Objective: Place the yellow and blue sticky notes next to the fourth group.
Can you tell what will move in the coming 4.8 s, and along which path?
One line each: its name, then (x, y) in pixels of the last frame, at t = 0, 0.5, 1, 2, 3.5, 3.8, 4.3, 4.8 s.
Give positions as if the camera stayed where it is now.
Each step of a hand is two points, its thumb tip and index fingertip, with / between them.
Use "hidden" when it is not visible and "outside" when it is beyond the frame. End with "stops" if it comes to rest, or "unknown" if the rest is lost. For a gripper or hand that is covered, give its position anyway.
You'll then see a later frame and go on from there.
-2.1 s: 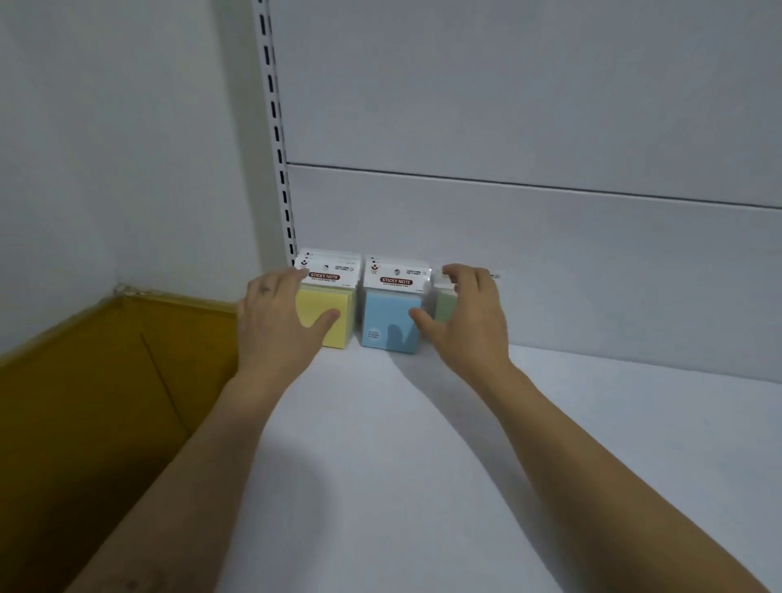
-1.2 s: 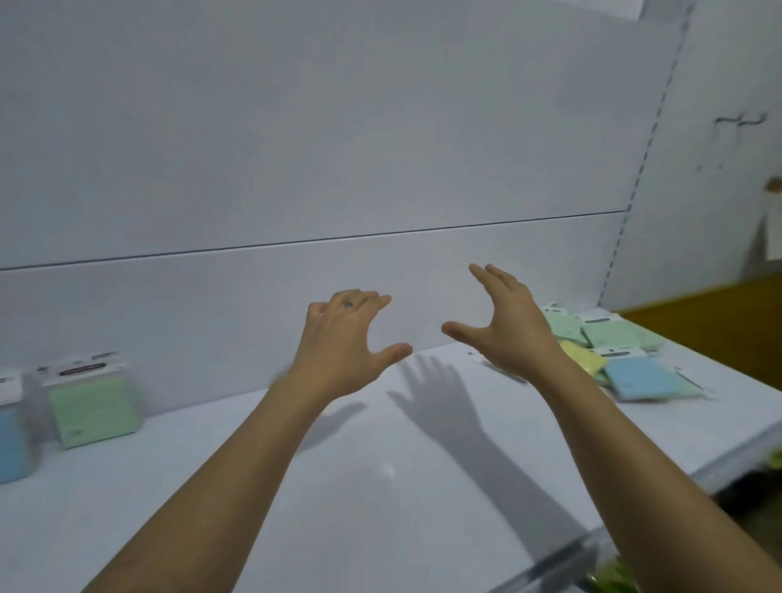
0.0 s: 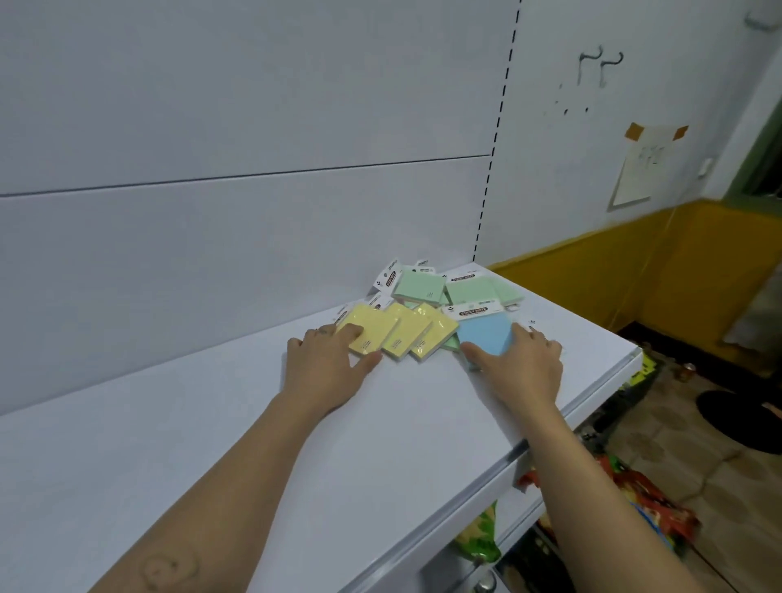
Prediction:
yellow sticky note pack: (367, 328) (379, 356) (385, 356) (106, 337) outside outside outside outside
blue sticky note pack: (484, 330) (510, 321) (443, 329) (217, 276) outside outside outside outside
left hand: (377, 348)/(358, 324) (357, 389)/(378, 352) (394, 369)/(354, 333) (77, 362)/(70, 355) outside outside outside outside
right hand: (467, 339)/(513, 329) (519, 325)/(524, 326) (450, 337)/(456, 339) (256, 298)/(262, 287) outside outside outside outside

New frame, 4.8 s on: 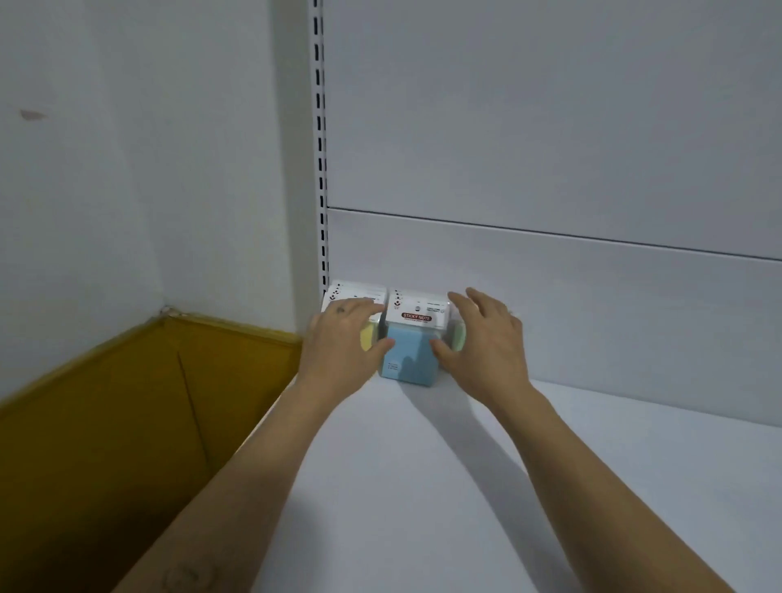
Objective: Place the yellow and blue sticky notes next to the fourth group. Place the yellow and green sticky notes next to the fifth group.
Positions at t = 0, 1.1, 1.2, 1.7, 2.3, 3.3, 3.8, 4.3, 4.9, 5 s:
yellow sticky note pack: outside outside outside outside outside outside outside outside (633, 358) (583, 352)
green sticky note pack: outside outside outside outside outside outside outside outside outside (723, 350)
left hand: (391, 337)/(381, 303) outside outside outside outside outside outside outside (613, 379)/(614, 365) (564, 374)/(559, 360)
right hand: (433, 333)/(454, 286) outside outside outside outside outside outside outside outside (727, 387)/(748, 378)

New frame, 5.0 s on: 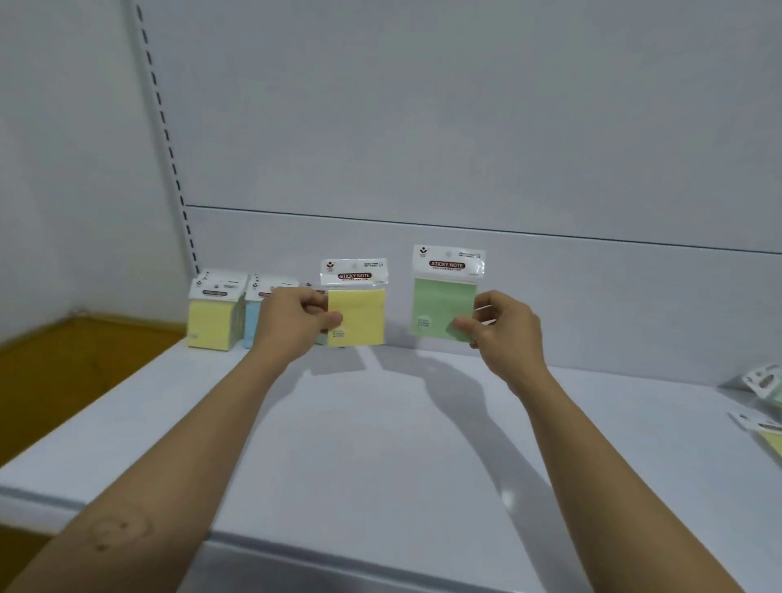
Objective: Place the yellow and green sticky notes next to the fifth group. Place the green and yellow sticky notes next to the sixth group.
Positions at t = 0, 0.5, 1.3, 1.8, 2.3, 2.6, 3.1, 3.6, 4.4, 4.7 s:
yellow sticky note pack: (356, 304) (236, 307) (209, 322) stops
green sticky note pack: (445, 295) (332, 300) (323, 317) stops
left hand: (341, 321)/(335, 311) (216, 320)/(212, 308) (193, 321)/(186, 314) (206, 327)/(193, 315) (218, 310)/(202, 285) (327, 305)/(316, 279) (585, 336)/(572, 297) outside outside outside
right hand: (452, 322)/(464, 314) (345, 319)/(354, 317) (334, 331)/(345, 327) (331, 332)/(341, 328) (313, 308)/(341, 273) (374, 295)/(392, 262) (624, 335)/(654, 297) outside outside outside

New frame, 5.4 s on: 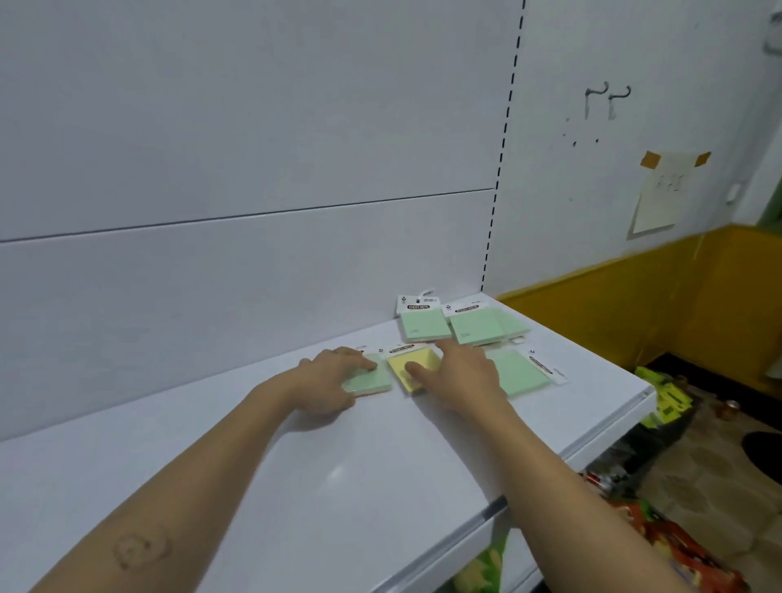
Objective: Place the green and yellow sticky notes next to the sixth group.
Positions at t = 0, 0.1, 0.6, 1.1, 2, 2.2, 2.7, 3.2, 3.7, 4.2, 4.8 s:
yellow sticky note pack: (413, 366) (408, 362) (401, 365) (391, 356) (175, 337) (42, 355) outside outside outside outside outside
green sticky note pack: (368, 377) (357, 382) (336, 379) (291, 359) (47, 378) outside outside hidden outside outside outside
left hand: (348, 397)/(375, 361) (331, 396)/(366, 373) (337, 395)/(297, 348) (278, 361)/(267, 348) (16, 427)/(1, 411) outside outside unknown
right hand: (411, 362)/(435, 344) (397, 369)/(428, 350) (400, 378)/(416, 344) (399, 373)/(405, 366) (203, 352)/(209, 353) (83, 368)/(82, 362) outside outside outside outside outside

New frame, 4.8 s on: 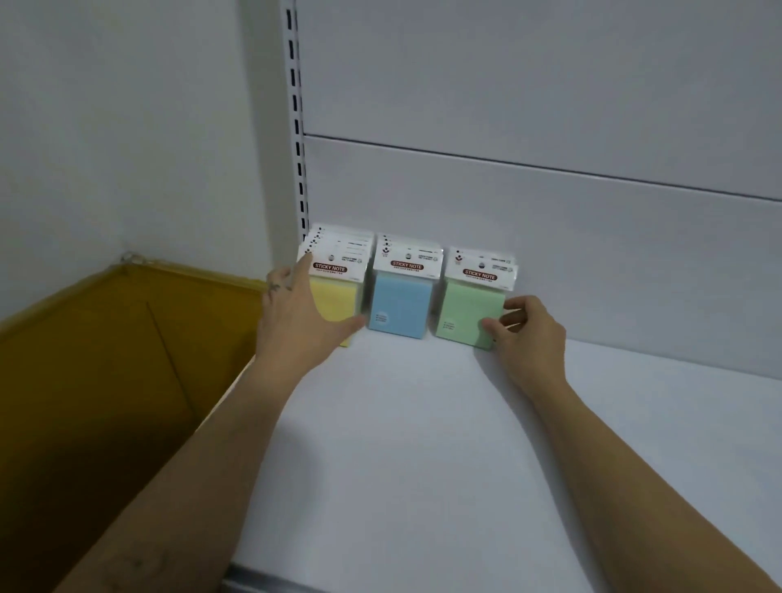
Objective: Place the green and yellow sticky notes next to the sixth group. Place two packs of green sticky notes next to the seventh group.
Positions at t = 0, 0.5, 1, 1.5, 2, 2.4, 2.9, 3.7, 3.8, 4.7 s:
left hand: (364, 318)/(307, 254) (362, 319)/(303, 256) (482, 323)/(468, 257) outside outside outside outside outside outside outside
right hand: (487, 321)/(501, 308) (486, 319)/(505, 304) (512, 314)/(544, 246) outside outside outside outside outside outside outside

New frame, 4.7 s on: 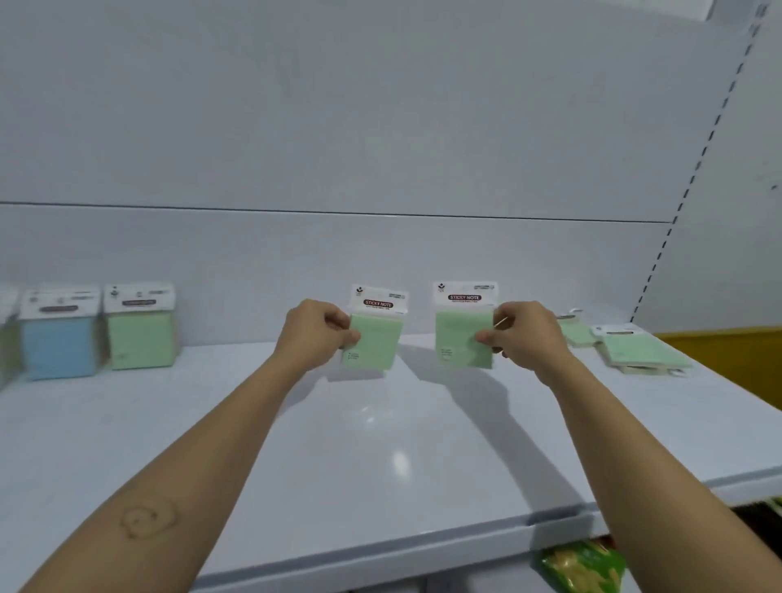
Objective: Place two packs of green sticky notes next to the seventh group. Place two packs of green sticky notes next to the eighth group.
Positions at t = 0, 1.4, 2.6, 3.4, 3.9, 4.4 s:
green sticky note pack: (374, 329) outside (111, 349) (131, 338) stops
green sticky note pack: (466, 325) (113, 336) (120, 305) hidden hidden hidden
left hand: (356, 340)/(350, 332) outside (85, 359)/(78, 355) (119, 420)/(105, 374) (114, 410)/(105, 377) (252, 343)/(246, 312)
right hand: (480, 340)/(493, 338) (136, 331)/(148, 325) (125, 353)/(140, 331) (145, 337)/(164, 318) (140, 325)/(187, 295) (287, 326)/(323, 281)

